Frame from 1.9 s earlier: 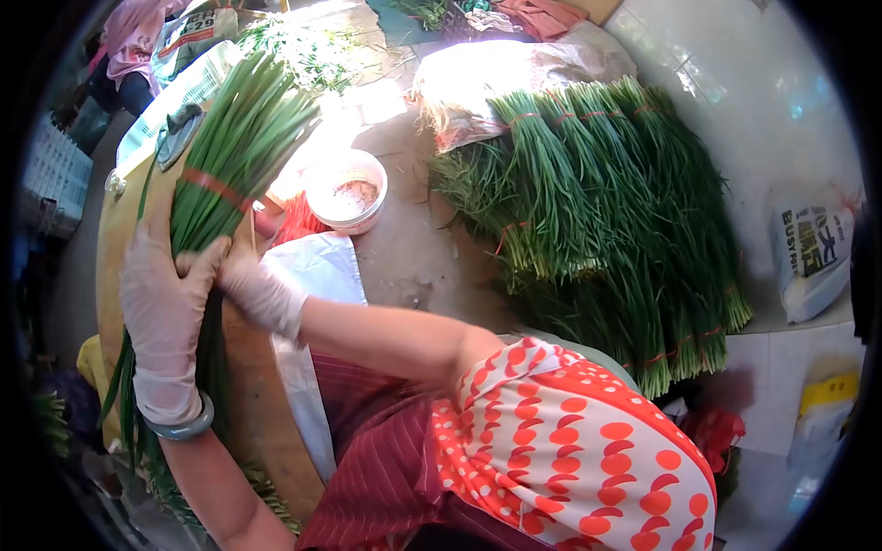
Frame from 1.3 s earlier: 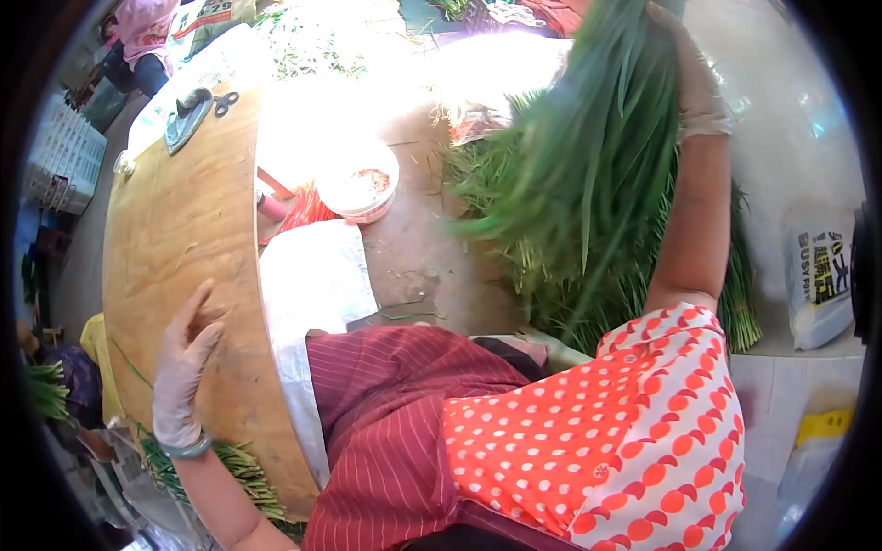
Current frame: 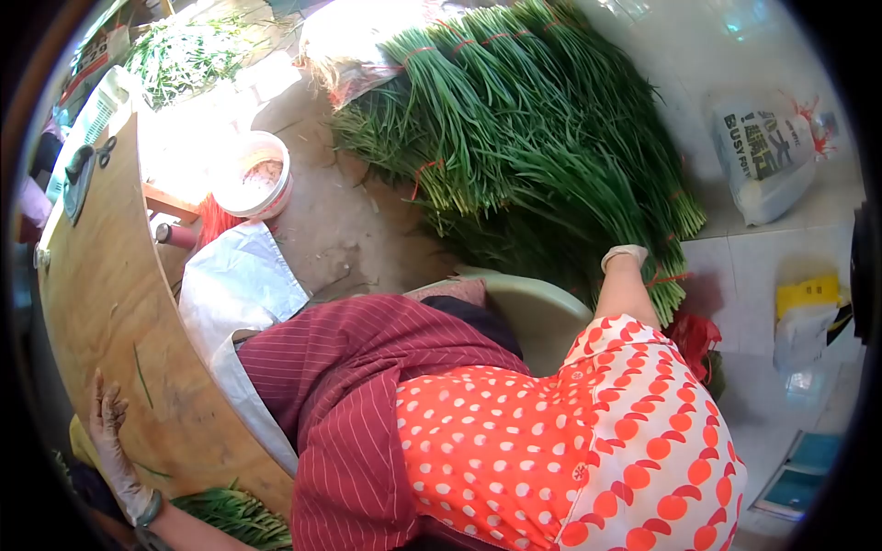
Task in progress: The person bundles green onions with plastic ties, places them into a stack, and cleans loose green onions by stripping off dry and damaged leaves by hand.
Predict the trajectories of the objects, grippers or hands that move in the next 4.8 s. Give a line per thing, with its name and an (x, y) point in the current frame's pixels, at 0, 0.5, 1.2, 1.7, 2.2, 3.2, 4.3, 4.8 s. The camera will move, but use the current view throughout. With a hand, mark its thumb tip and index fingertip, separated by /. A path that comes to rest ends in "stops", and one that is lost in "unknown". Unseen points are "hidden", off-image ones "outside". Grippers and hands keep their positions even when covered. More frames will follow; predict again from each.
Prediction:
green onion bundle tied with red band: (613, 220) (605, 200) hidden hidden hidden hidden hidden hidden
bunch of loose green onions: (232, 518) (232, 518) (232, 518) (232, 518) (232, 518) (232, 518) (232, 518) (231, 538)
red plastic tie: hidden hidden hidden hidden hidden (255, 233) (132, 409) (132, 409)
left hand: (104, 399)/(98, 375) (115, 446)/(103, 422) outside outside outside outside outside outside
right hand: (627, 285)/(628, 273) (612, 252)/(623, 251) (152, 228)/(146, 230) (209, 247)/(204, 235) (235, 304)/(245, 303) (246, 221)/(242, 227) (175, 453)/(185, 447) outside/(227, 541)

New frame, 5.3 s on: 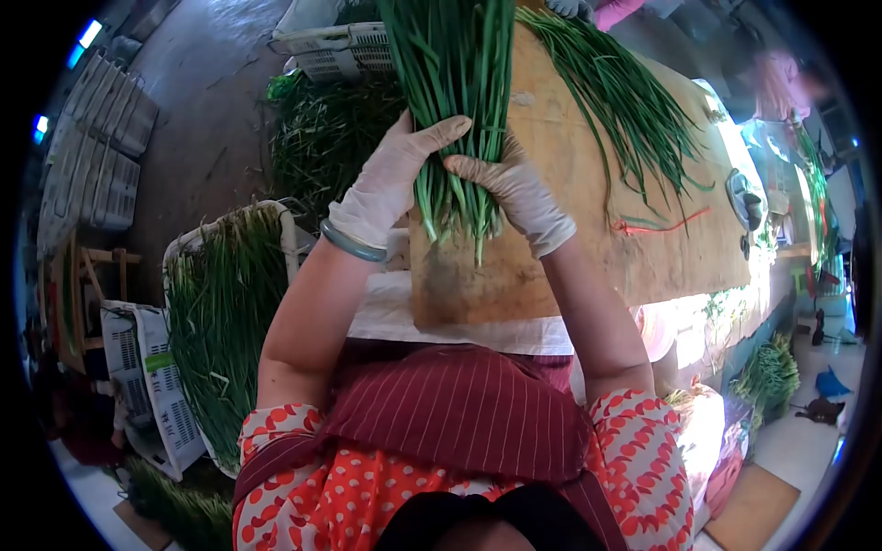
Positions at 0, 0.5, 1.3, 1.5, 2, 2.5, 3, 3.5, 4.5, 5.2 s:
bunch of loose green onions: (455, 96) (472, 142) (478, 140) (477, 139) (483, 148) (477, 148) (475, 141) (476, 142) (474, 145) (482, 147)
left hand: (461, 121)/(458, 106) (486, 173)/(465, 152) (480, 172)/(467, 150) (477, 171)/(467, 151) (466, 175)/(460, 154) (449, 171)/(447, 163) (442, 166)/(445, 166) (449, 172)/(445, 165) (453, 171)/(446, 156) (486, 187)/(421, 132)
right hand: (451, 159)/(463, 116) (494, 175)/(526, 146) (490, 201)/(499, 203) (484, 205)/(493, 208) (503, 339)/(500, 327) (514, 243)/(517, 232) (488, 199)/(497, 196) (481, 241)/(497, 240) (520, 214)/(535, 208) (502, 256)/(521, 255)

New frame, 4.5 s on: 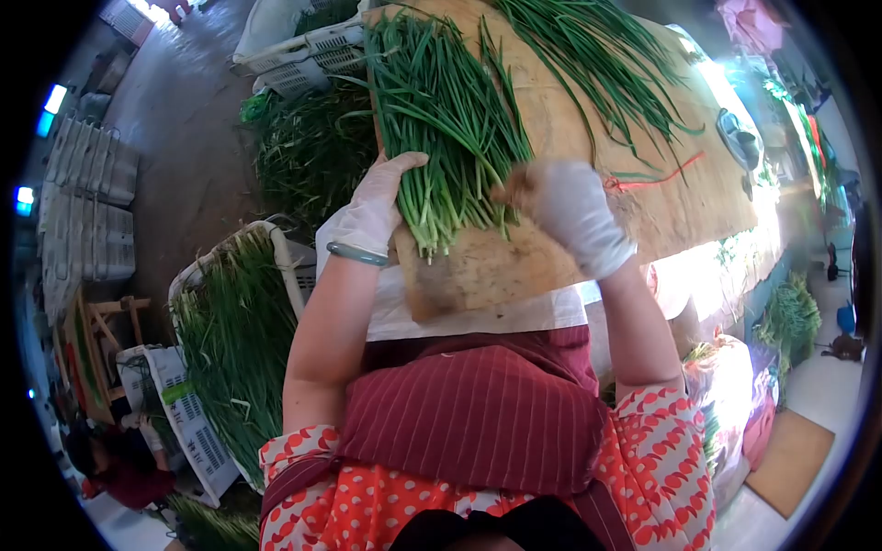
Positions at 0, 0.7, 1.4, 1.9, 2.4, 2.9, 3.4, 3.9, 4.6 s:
bunch of loose green onions: (444, 127) (455, 127) (450, 129) (454, 120) (457, 131) (451, 128) (450, 129) (453, 120) (425, 134)
left hand: (423, 157)/(414, 143) (460, 167)/(384, 124) (452, 171)/(388, 128) (462, 169)/(392, 117) (438, 172)/(391, 123) (439, 172)/(392, 125) (443, 171)/(392, 125) (466, 164)/(394, 120) (408, 146)/(407, 141)
right hand: (496, 187)/(512, 179) (488, 235)/(508, 230) (508, 209)/(514, 199) (465, 214)/(461, 201) (487, 281)/(473, 268) (449, 227)/(460, 224) (475, 208)/(490, 208) (474, 209)/(489, 215) (455, 140)/(459, 132)

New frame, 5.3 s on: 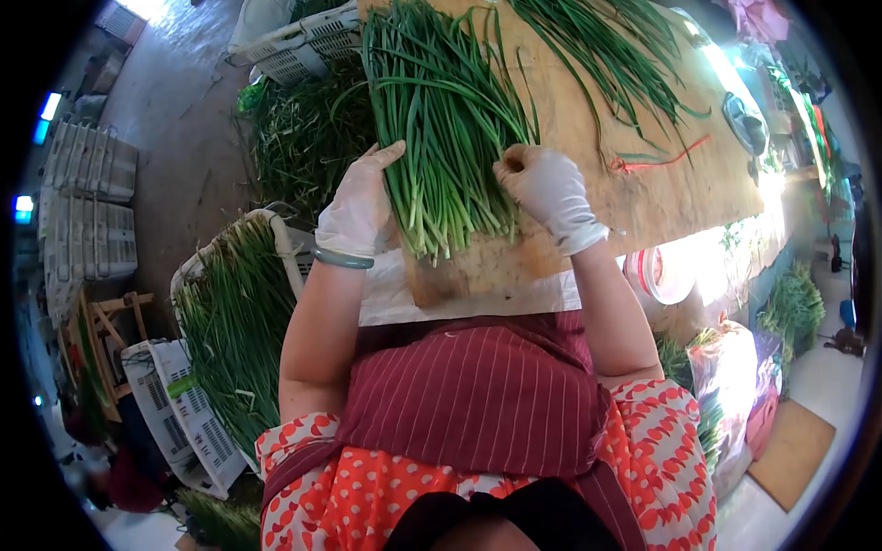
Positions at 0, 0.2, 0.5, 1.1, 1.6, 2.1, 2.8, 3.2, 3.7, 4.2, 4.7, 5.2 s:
bunch of loose green onions: (441, 131) (449, 131) (450, 129) (453, 122) (392, 125) (375, 109) (456, 23) (358, 51) (315, 118) (306, 136) (291, 148) (289, 151)
left hand: (399, 142)/(404, 138) (401, 140)/(407, 138) (401, 140)/(408, 138) (404, 140)/(411, 134) (366, 125)/(382, 117) (363, 111)/(393, 104) (486, 75)/(458, 32) (391, 25)/(384, 20) (283, 85)/(294, 86) (267, 113)/(279, 110) (254, 129)/(266, 125) (249, 136)/(264, 128)
right hand: (500, 165)/(513, 164) (541, 175)/(546, 174) (526, 198)/(537, 186) (536, 147)/(551, 134) (371, 162)/(407, 122) (371, 152)/(395, 97) (435, 113)/(446, 54) (411, 126)/(427, 70) (490, 104)/(479, 85) (504, 86)/(499, 78) (416, 111)/(405, 111) (415, 158)/(420, 140)

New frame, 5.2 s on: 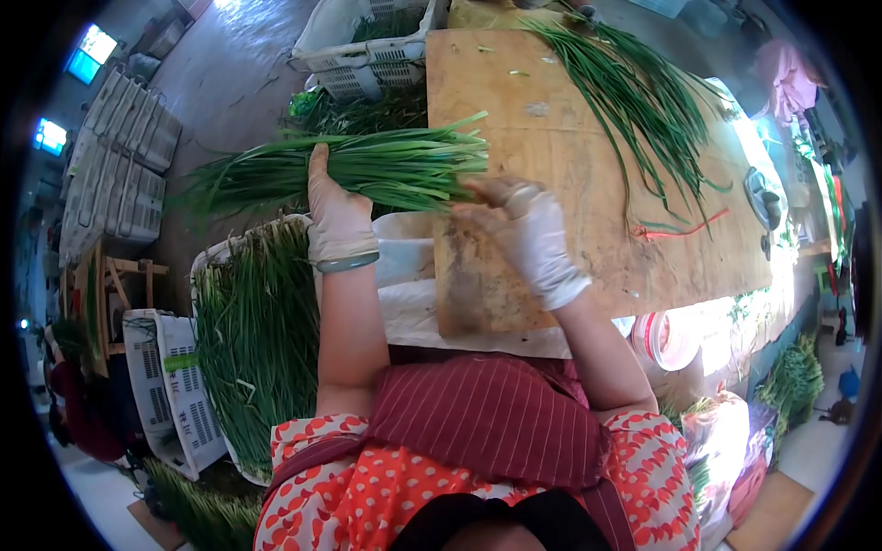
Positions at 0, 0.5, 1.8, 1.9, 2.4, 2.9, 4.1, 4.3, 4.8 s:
bunch of loose green onions: (351, 168) (354, 171) (314, 201) (322, 202) (325, 205) (328, 209) (322, 213) (294, 193) (296, 200)
left hand: (318, 145)/(331, 140) (308, 147)/(325, 145) (257, 203)/(273, 128) (259, 204)/(274, 132) (268, 199)/(279, 144) (276, 195)/(289, 147) (282, 194)/(293, 156) (294, 185)/(302, 155) (290, 187)/(297, 168)
right hand: (471, 202)/(477, 186) (474, 209)/(483, 203) (432, 236)/(439, 231) (444, 216)/(441, 215) (570, 159)/(562, 148) (445, 201)/(444, 187) (509, 126)/(511, 103) (347, 248)/(337, 220) (298, 337)/(308, 311)

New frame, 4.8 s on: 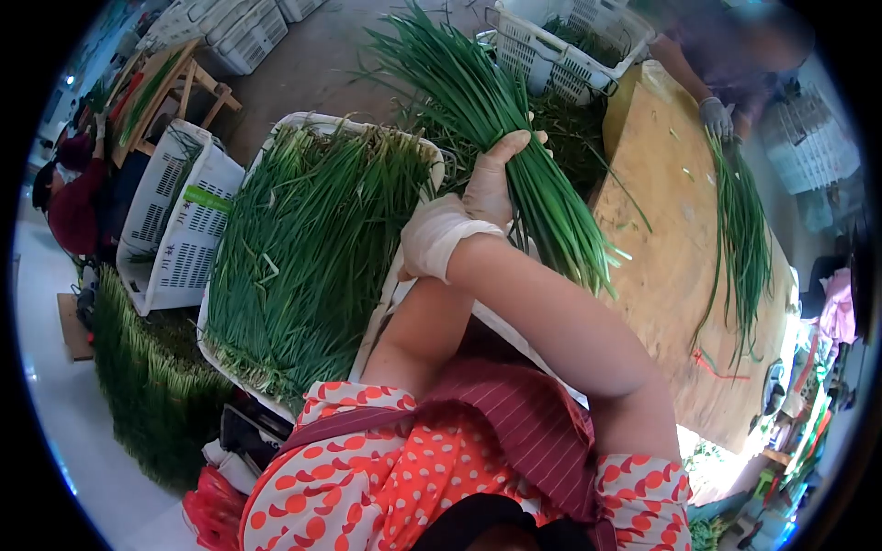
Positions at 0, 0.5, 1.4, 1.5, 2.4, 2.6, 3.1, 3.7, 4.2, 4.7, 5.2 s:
bunch of loose green onions: (510, 145) (530, 183) (631, 197) (658, 162) (775, 320) (755, 334) (741, 347) (739, 340) (734, 307) stops
a few green onion stalks: (411, 207) (586, 106) hidden hidden hidden hidden hidden hidden hidden hidden hidden
left hand: (520, 131)/(527, 118) (536, 126)/(543, 127) (691, 224)/(683, 197) (731, 239)/(725, 196) (796, 351)/(787, 350) (744, 381)/(746, 358) (699, 378)/(700, 371) (504, 231)/(514, 213) (280, 296)/(265, 284) (349, 222)/(325, 195) (212, 327)/(200, 321)
right hand: (407, 266)/(429, 247) (646, 172)/(635, 135) (642, 295)/(677, 259) (659, 289)/(712, 253) (753, 386)/(780, 364) (731, 383)/(752, 372) (715, 388)/(746, 388) (708, 391)/(749, 377) (712, 393)/(748, 377) (593, 237)/(607, 178) (487, 223)/(472, 171)

